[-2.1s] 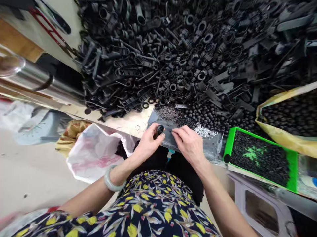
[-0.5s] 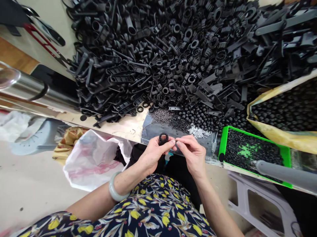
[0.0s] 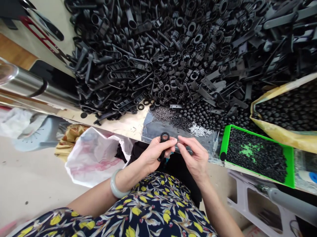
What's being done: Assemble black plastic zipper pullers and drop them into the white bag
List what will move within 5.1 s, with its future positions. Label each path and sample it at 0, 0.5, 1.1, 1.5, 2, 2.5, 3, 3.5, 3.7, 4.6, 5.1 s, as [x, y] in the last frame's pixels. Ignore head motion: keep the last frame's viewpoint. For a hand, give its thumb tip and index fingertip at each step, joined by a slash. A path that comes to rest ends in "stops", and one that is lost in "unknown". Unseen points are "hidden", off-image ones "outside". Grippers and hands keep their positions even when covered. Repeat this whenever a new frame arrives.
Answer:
black plastic puller with ring end: [163, 143] [165, 145] [165, 147] [167, 148] [169, 148] [167, 151] [174, 146] stops
left hand: [179, 140]/[175, 145] [181, 141]/[174, 146] [180, 142]/[174, 147] [182, 143]/[177, 149] [183, 147]/[180, 149] [177, 153]/[173, 148] [176, 155]/[177, 150] [177, 155]/[177, 147] [176, 155]/[177, 147] stops
right hand: [180, 145]/[178, 138] [180, 146]/[178, 140] [180, 146]/[177, 142] [181, 146]/[179, 143] [184, 147]/[183, 147] [183, 150]/[182, 149] [179, 150]/[177, 148] [178, 150]/[174, 147] stops

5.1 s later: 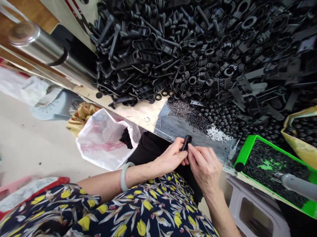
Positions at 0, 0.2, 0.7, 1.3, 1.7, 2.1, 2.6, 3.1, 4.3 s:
left hand: [188, 155]/[190, 148] [188, 153]/[190, 147] [187, 152]/[190, 147] [186, 152]/[189, 147] [184, 153]/[188, 147] [183, 153]/[187, 148] [183, 153]/[187, 149] [183, 152]/[186, 146] [187, 145]/[186, 143]
right hand: [192, 152]/[188, 145] [192, 152]/[188, 146] [192, 150]/[189, 146] [191, 148]/[189, 146] [190, 147]/[189, 146] [193, 146]/[192, 149] [191, 146]/[193, 151] [191, 146]/[190, 150] [188, 142]/[189, 147]

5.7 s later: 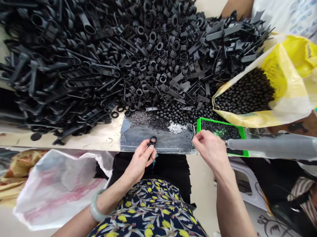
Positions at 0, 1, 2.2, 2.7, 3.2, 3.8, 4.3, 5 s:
thin metal pin tool: [194, 130] [158, 145] hidden hidden hidden hidden hidden hidden
right hand: [196, 137]/[197, 141] [165, 148]/[157, 146] [161, 146]/[158, 148] [161, 146]/[159, 148] [161, 146]/[160, 147] [161, 147]/[160, 148] [161, 147]/[159, 149] [162, 146]/[157, 148]

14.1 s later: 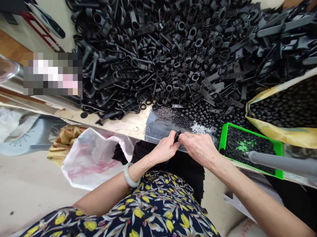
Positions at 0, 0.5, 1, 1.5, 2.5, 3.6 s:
black plastic puller with ring end: [177, 137] [173, 137] [175, 137] [170, 131] [177, 137] [159, 127]
thin metal pin tool: hidden hidden [242, 118] [231, 110] [223, 120] hidden
left hand: [179, 143]/[177, 141] [180, 144]/[177, 140] [180, 139]/[177, 139] [174, 133]/[173, 132] [183, 136]/[181, 132] [167, 126]/[164, 123]

